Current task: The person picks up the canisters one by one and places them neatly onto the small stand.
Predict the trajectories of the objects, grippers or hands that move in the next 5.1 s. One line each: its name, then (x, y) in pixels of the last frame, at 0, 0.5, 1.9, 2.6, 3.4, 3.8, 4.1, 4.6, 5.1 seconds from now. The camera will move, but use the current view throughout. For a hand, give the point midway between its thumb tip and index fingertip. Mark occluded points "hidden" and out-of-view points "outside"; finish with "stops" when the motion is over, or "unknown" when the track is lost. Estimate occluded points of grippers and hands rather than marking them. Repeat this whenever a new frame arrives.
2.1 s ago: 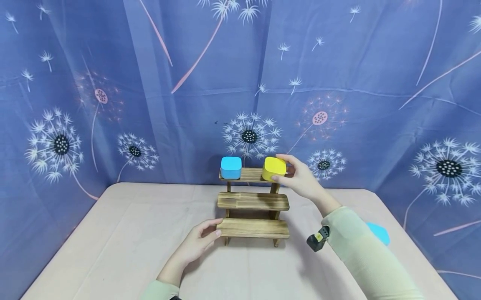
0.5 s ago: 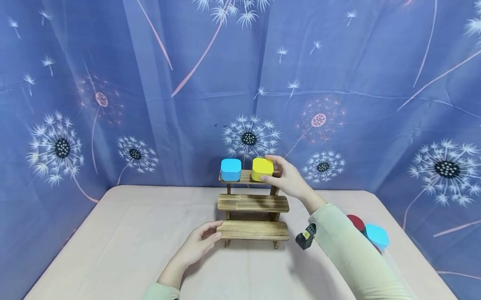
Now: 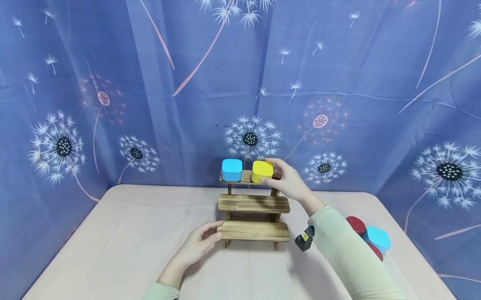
right hand: (266, 169) (268, 171) (263, 171) (264, 171) (276, 173) (286, 179) (293, 185) (305, 194) (322, 202)

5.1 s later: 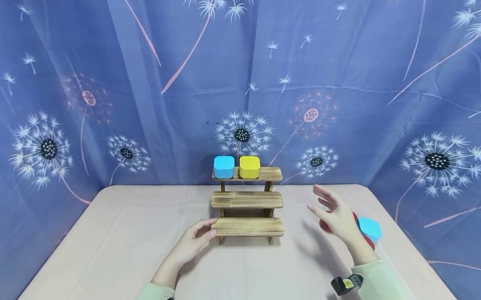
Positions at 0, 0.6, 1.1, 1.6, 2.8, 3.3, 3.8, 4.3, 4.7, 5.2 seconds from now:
right hand: (314, 196) (333, 205) (342, 209) (355, 212) (371, 216) (372, 217) (372, 217) stops

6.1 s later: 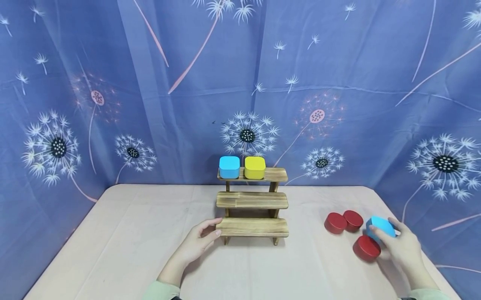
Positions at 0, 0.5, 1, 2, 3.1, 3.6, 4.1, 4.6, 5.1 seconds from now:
blue square canister: (380, 229) (382, 227) (383, 224) (383, 218) (363, 207) (356, 204) (351, 200) (344, 198) (338, 195)
right hand: (386, 220) (388, 218) (388, 217) (387, 210) (367, 199) (360, 195) (354, 193) (346, 190) (340, 188)

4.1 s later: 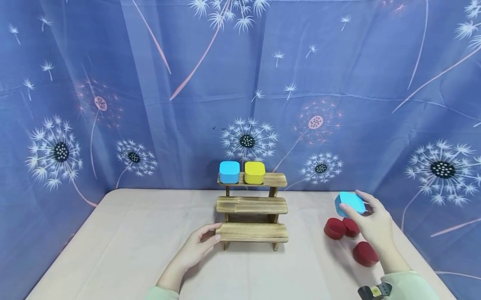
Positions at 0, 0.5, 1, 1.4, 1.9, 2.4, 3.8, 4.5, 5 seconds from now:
blue square canister: (349, 205) (342, 202) (336, 199) (332, 198) (325, 194) (320, 191) (299, 183) (291, 180) (288, 179)
right hand: (352, 197) (345, 194) (339, 192) (334, 190) (328, 187) (322, 183) (300, 176) (291, 173) (287, 172)

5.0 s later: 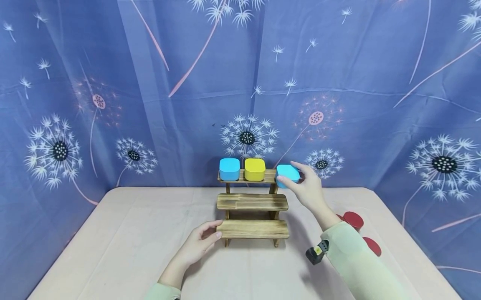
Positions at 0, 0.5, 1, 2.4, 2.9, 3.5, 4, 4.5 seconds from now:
blue square canister: (288, 176) (284, 174) (281, 173) stops
right hand: (288, 169) (284, 167) (282, 165) (284, 170) (288, 174) (296, 185) (304, 192) (311, 197)

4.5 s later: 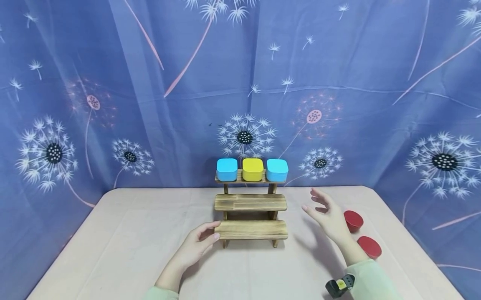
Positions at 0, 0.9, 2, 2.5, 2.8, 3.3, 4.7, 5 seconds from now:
right hand: (310, 197) (332, 205) (341, 212) (339, 216) (338, 218) (336, 220) (335, 214) (336, 213)

